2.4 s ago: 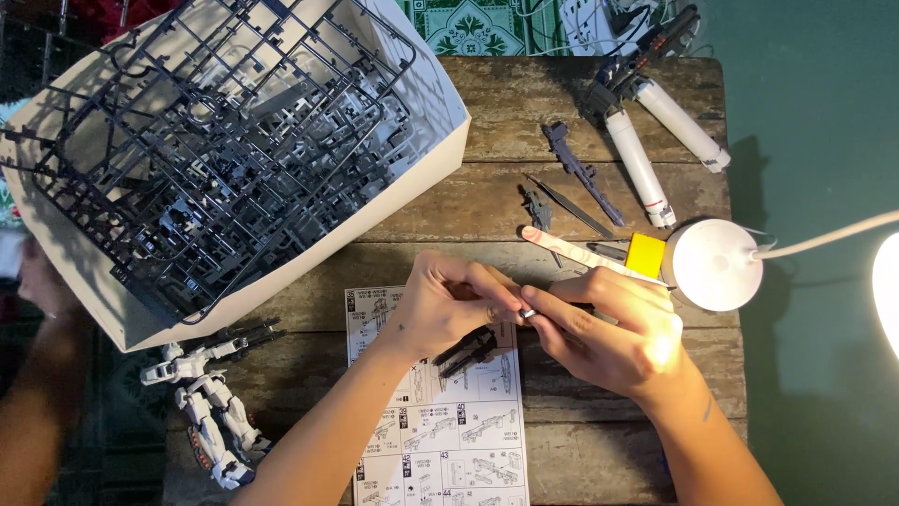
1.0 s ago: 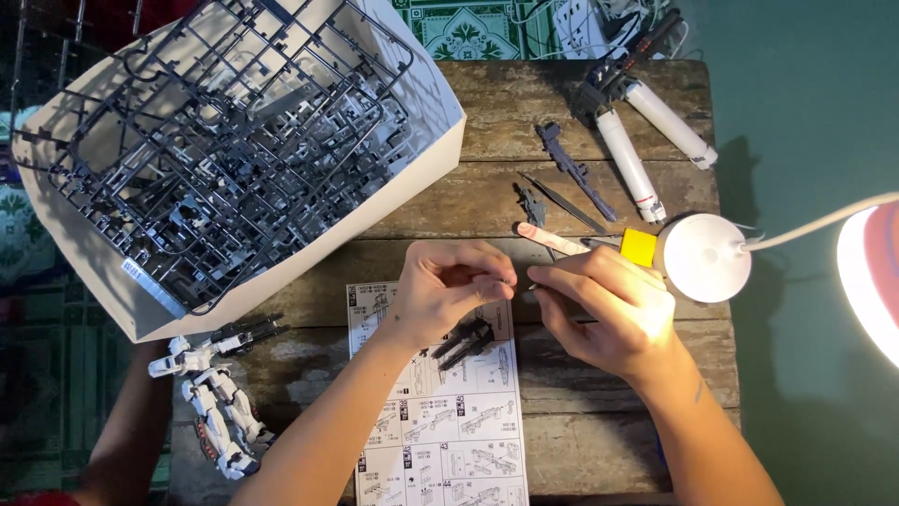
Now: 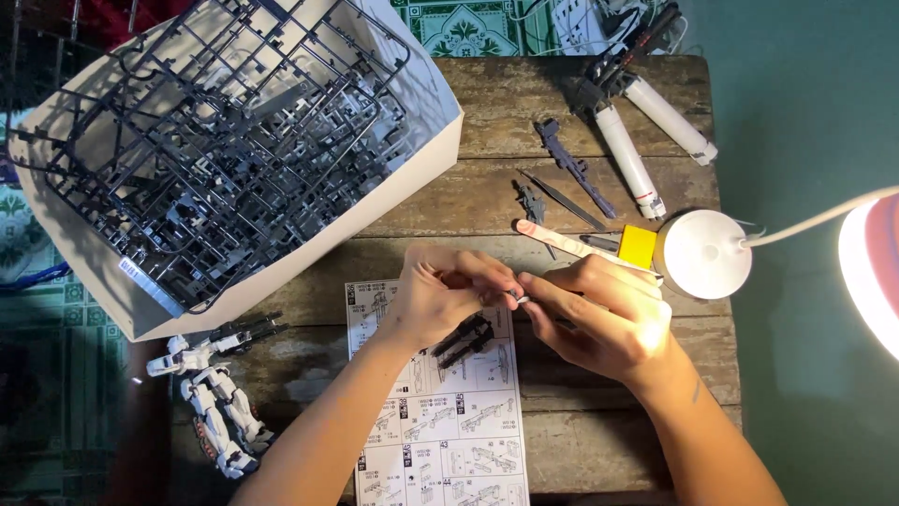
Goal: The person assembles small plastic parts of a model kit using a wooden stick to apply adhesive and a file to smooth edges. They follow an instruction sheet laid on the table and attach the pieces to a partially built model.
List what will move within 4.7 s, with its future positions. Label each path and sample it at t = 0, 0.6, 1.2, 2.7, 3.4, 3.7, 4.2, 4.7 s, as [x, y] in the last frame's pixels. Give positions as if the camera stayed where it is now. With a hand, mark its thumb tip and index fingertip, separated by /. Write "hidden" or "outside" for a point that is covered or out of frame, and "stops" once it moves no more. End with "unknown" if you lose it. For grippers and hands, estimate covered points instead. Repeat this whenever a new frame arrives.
tiny dark plastic part: [514, 297] [515, 298] [512, 297] [513, 298] [507, 280] [507, 276] [514, 285] [517, 284]
left hand: [515, 304]/[507, 288] [517, 303]/[509, 291] [516, 303]/[507, 291] [518, 303]/[510, 290] [511, 288]/[502, 273] [512, 277]/[504, 264] [518, 305]/[504, 285] [514, 299]/[504, 282]
right hand: [534, 297]/[525, 285] [536, 294]/[523, 284] [534, 296]/[521, 281] [534, 296]/[522, 286] [536, 301]/[516, 287] [548, 283]/[536, 273] [537, 281]/[521, 274] [538, 280]/[521, 273]

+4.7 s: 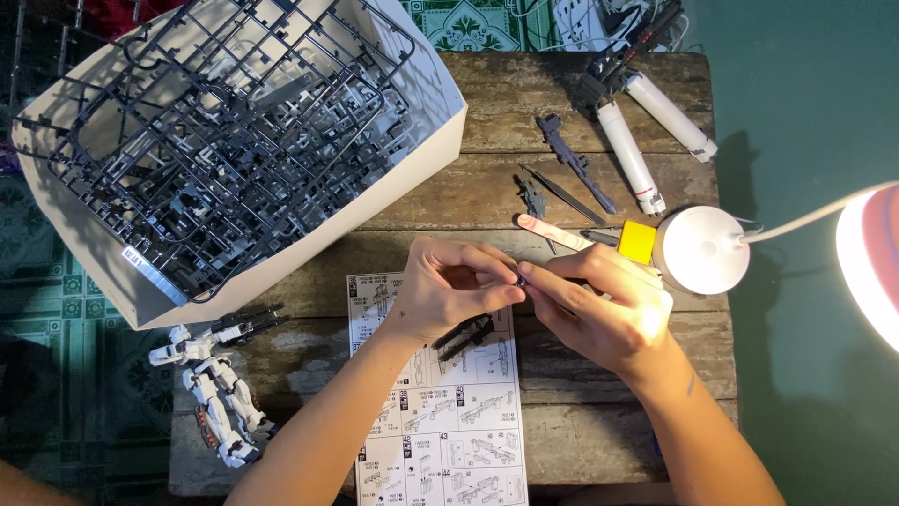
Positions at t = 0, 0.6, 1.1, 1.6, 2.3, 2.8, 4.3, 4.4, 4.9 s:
right hand: [540, 279]/[524, 272] [534, 282]/[524, 277] [534, 286]/[523, 278] [535, 286]/[522, 276] [535, 285]/[521, 274] [534, 283]/[520, 269] [549, 271]/[546, 280] [548, 278]/[537, 263] [543, 286]/[524, 262]

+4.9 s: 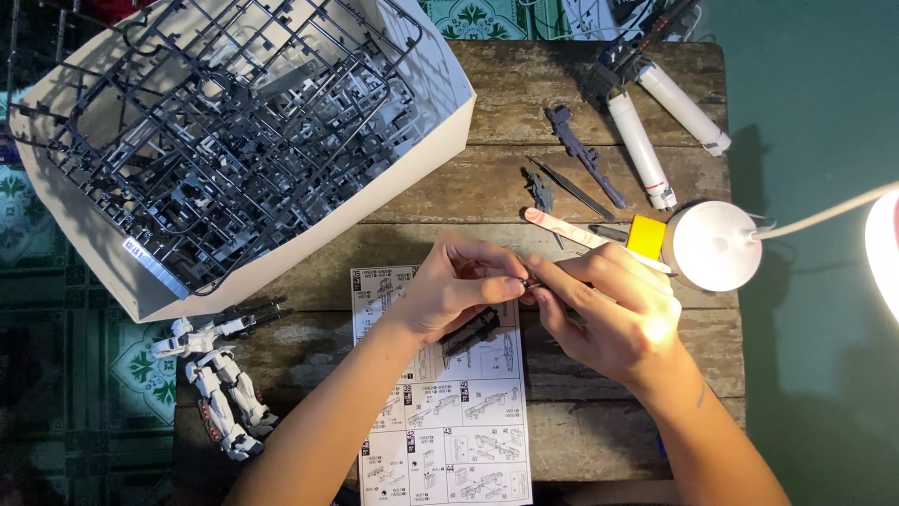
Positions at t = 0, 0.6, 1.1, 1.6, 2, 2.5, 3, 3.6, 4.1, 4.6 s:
black hobby knife: [590, 288] [590, 289] [591, 288] [588, 289] [588, 288] [610, 268] hidden hidden [584, 348] [584, 348]
dark twin-barrel model assembly: [471, 330] [471, 330] [471, 330] [471, 330] [471, 330] [471, 330] [471, 330] [471, 330] [464, 354] [457, 380]
tiny dark plastic part: [527, 284] [529, 287] [530, 290] [530, 293] [530, 294] [520, 273] [521, 263] [524, 250] [571, 230] hidden
left hand: [516, 289]/[515, 276] [519, 295]/[521, 280] [523, 297]/[525, 282] [527, 296]/[529, 282] [527, 298]/[529, 284] [511, 264]/[514, 255] [471, 205]/[470, 191] [515, 257]/[516, 249] [498, 301]/[482, 301] [450, 398]/[467, 376]
right hand: [548, 283]/[529, 259] [548, 287]/[529, 263] [549, 289]/[526, 266] [546, 290]/[523, 268] [549, 291]/[527, 269] [560, 265]/[561, 263] [553, 271]/[547, 260] [526, 275]/[523, 244] [582, 239]/[577, 228] [530, 331]/[519, 322]

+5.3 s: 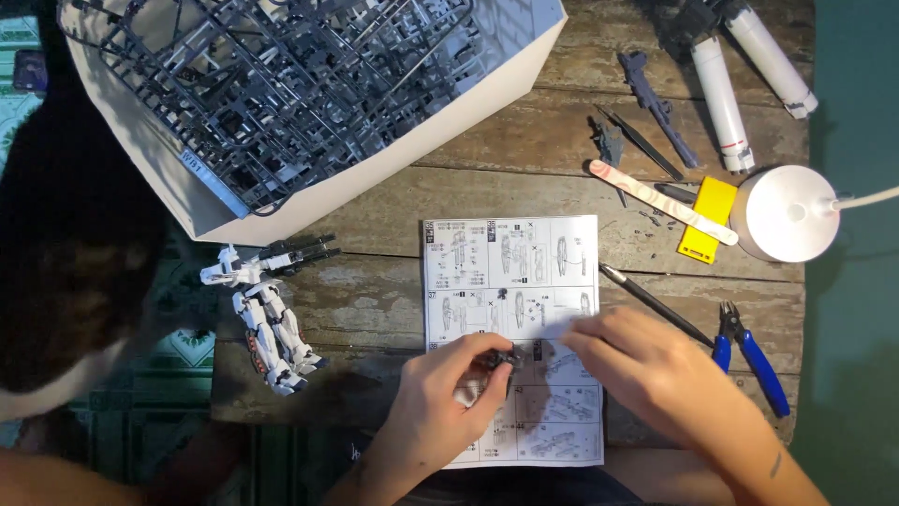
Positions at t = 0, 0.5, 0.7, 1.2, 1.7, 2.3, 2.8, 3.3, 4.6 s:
dark twin-barrel model assembly: [496, 360] [484, 347] [484, 344] [483, 343] [481, 342] [481, 342] [486, 343] [487, 343] [443, 336]
tiny dark plastic part: hidden [553, 369] [555, 362] [540, 352] [532, 346] [510, 345] [507, 352] hidden hidden
left hand: [502, 374]/[505, 346] [481, 357]/[481, 326] [481, 356]/[481, 327] [484, 362]/[479, 328] [484, 365]/[475, 322] [483, 366]/[472, 320] [489, 373]/[477, 321] [489, 366]/[478, 322] [451, 349]/[442, 322]
right hand: [590, 367]/[569, 342] [570, 383]/[564, 377] [564, 379]/[564, 368] [551, 368]/[553, 356] [534, 366]/[543, 350] [518, 368]/[521, 351] [515, 372]/[521, 359] [511, 371]/[516, 352] [543, 297]/[536, 274]

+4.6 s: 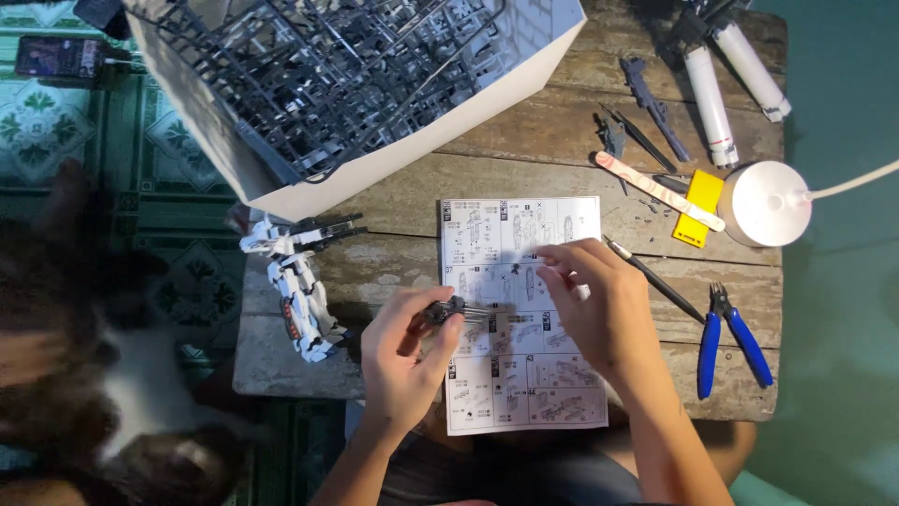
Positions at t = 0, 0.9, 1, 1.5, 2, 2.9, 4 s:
dark twin-barrel model assembly: [452, 311] [483, 344] [483, 349] [510, 357] [513, 364] [514, 375] [540, 365]
tiny dark plastic part: [515, 268] [527, 365] [525, 371] hidden hidden hidden hidden
left hand: [461, 323]/[452, 297] [481, 357]/[471, 321] [484, 363]/[475, 330] [503, 380]/[498, 336] [504, 383]/[505, 345] [500, 392]/[511, 353] [524, 380]/[541, 348]
right hand: [547, 275]/[539, 253] [542, 381]/[544, 359] [535, 392]/[544, 373] [526, 396]/[531, 381] [524, 385]/[525, 374] [516, 397]/[520, 379] [537, 389]/[543, 377]

